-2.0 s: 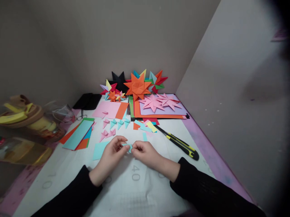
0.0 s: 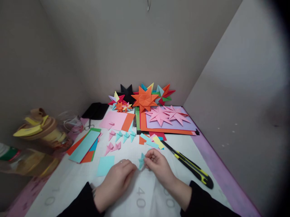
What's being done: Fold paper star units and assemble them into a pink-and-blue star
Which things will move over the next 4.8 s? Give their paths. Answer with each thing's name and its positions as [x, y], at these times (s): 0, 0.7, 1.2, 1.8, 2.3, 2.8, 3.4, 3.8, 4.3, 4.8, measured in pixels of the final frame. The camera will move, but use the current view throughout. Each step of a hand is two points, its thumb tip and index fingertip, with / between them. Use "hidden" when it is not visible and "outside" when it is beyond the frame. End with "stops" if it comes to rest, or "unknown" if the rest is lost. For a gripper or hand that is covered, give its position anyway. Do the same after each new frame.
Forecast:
light blue folded paper star unit: [142, 160] [144, 161] [145, 161] [145, 160] [145, 161] [146, 159] [143, 163] [142, 167] [141, 169] [141, 166]
pink folded paper star unit: [118, 146] [118, 146] [118, 146] [118, 146] [126, 153] [137, 161] [137, 159] [139, 160] [137, 157] [137, 158]
light blue paper square: [106, 166] [97, 167] [98, 168] stops
left hand: [133, 171]/[138, 172] [91, 186]/[104, 173] [132, 132]/[132, 134] [124, 128]/[124, 129] [122, 148]/[119, 150] [136, 149]/[134, 150] [136, 161]/[135, 157] [140, 162]/[138, 160] [135, 153]/[134, 150] [138, 155]/[135, 152]
right hand: [144, 159]/[147, 158] [147, 159]/[148, 156] [149, 159]/[149, 156] [148, 159]/[149, 156] [148, 159]/[148, 157] [149, 156]/[150, 153] [146, 161]/[146, 159] [146, 164]/[143, 162] [144, 166]/[143, 164] [146, 164]/[145, 163]

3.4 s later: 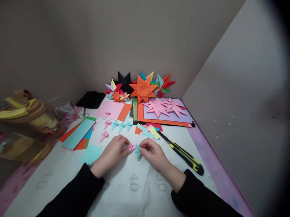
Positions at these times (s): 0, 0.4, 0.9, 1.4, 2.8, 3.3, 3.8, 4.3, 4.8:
light blue folded paper star unit: [138, 151] [136, 154] [135, 157] [135, 154] [139, 146] stops
pink folded paper star unit: [131, 148] [133, 148] [131, 145] [131, 146] [136, 151] [136, 152] stops
left hand: [131, 150]/[130, 146] [134, 150]/[133, 148] [129, 141]/[129, 138] [133, 143]/[130, 140] [137, 148]/[134, 143] [138, 148]/[136, 147] [139, 149]/[136, 148] [135, 146]/[134, 150] [139, 149]/[137, 152]

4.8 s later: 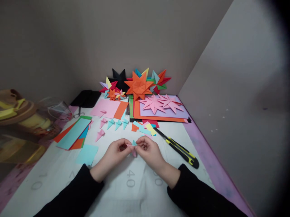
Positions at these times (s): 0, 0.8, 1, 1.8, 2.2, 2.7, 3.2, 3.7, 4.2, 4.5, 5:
left hand: [134, 146]/[133, 149] [130, 142]/[131, 141] [129, 145]/[132, 144] [129, 145]/[131, 145] [128, 146]/[132, 145] [128, 144]/[128, 145] [129, 144]/[132, 144] [131, 145]/[131, 146] [129, 144]/[128, 150] [130, 146]/[131, 152] [132, 145]/[132, 151]
right hand: [136, 147]/[137, 144] [137, 146]/[137, 149] stops

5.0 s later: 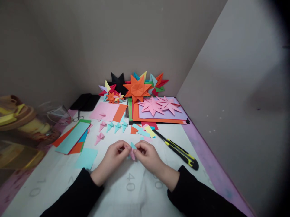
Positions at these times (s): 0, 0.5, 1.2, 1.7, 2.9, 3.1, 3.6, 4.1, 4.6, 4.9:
light blue folded paper star unit: [133, 146] [135, 146] [137, 146] [139, 145] [141, 142] [140, 143] [142, 141] [140, 143] [139, 145] [140, 146]
pink folded paper star unit: [132, 154] [132, 152] [132, 147] [133, 147] [134, 145] stops
light blue folded paper star unit: [110, 126] [110, 126] [110, 126] [110, 126] [110, 126] [112, 124] [110, 118] [126, 145] [128, 145] [130, 143]
left hand: [131, 148]/[131, 154] [129, 144]/[128, 147] [133, 148]/[131, 152] [133, 150]/[132, 154] [110, 121]/[107, 122] [113, 125]/[109, 125] [112, 116]/[109, 119] [124, 140]/[123, 140] [125, 143]/[126, 143] [123, 144]/[126, 143]
right hand: [135, 151]/[137, 153] [137, 149]/[140, 152] [135, 150]/[137, 152] [136, 147]/[137, 150] [138, 145]/[139, 149] [138, 145]/[139, 149] [138, 145]/[141, 149] [138, 146]/[139, 149] [138, 147]/[140, 150] [141, 147]/[138, 149]

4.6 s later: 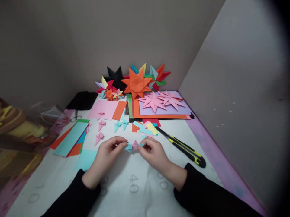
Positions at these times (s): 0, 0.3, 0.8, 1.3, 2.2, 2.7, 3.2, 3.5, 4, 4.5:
light blue folded paper star unit: [129, 147] [131, 145] [133, 144] [133, 148] [133, 151] [132, 152] [133, 154] [134, 154] stops
left hand: [126, 144]/[126, 143] [123, 145]/[127, 144] [123, 146]/[128, 145] [128, 145]/[128, 144] [129, 143]/[127, 144] [129, 143]/[128, 144] [132, 145]/[128, 145] [131, 144]/[126, 145] [134, 148]/[131, 149] [134, 148]/[130, 151]

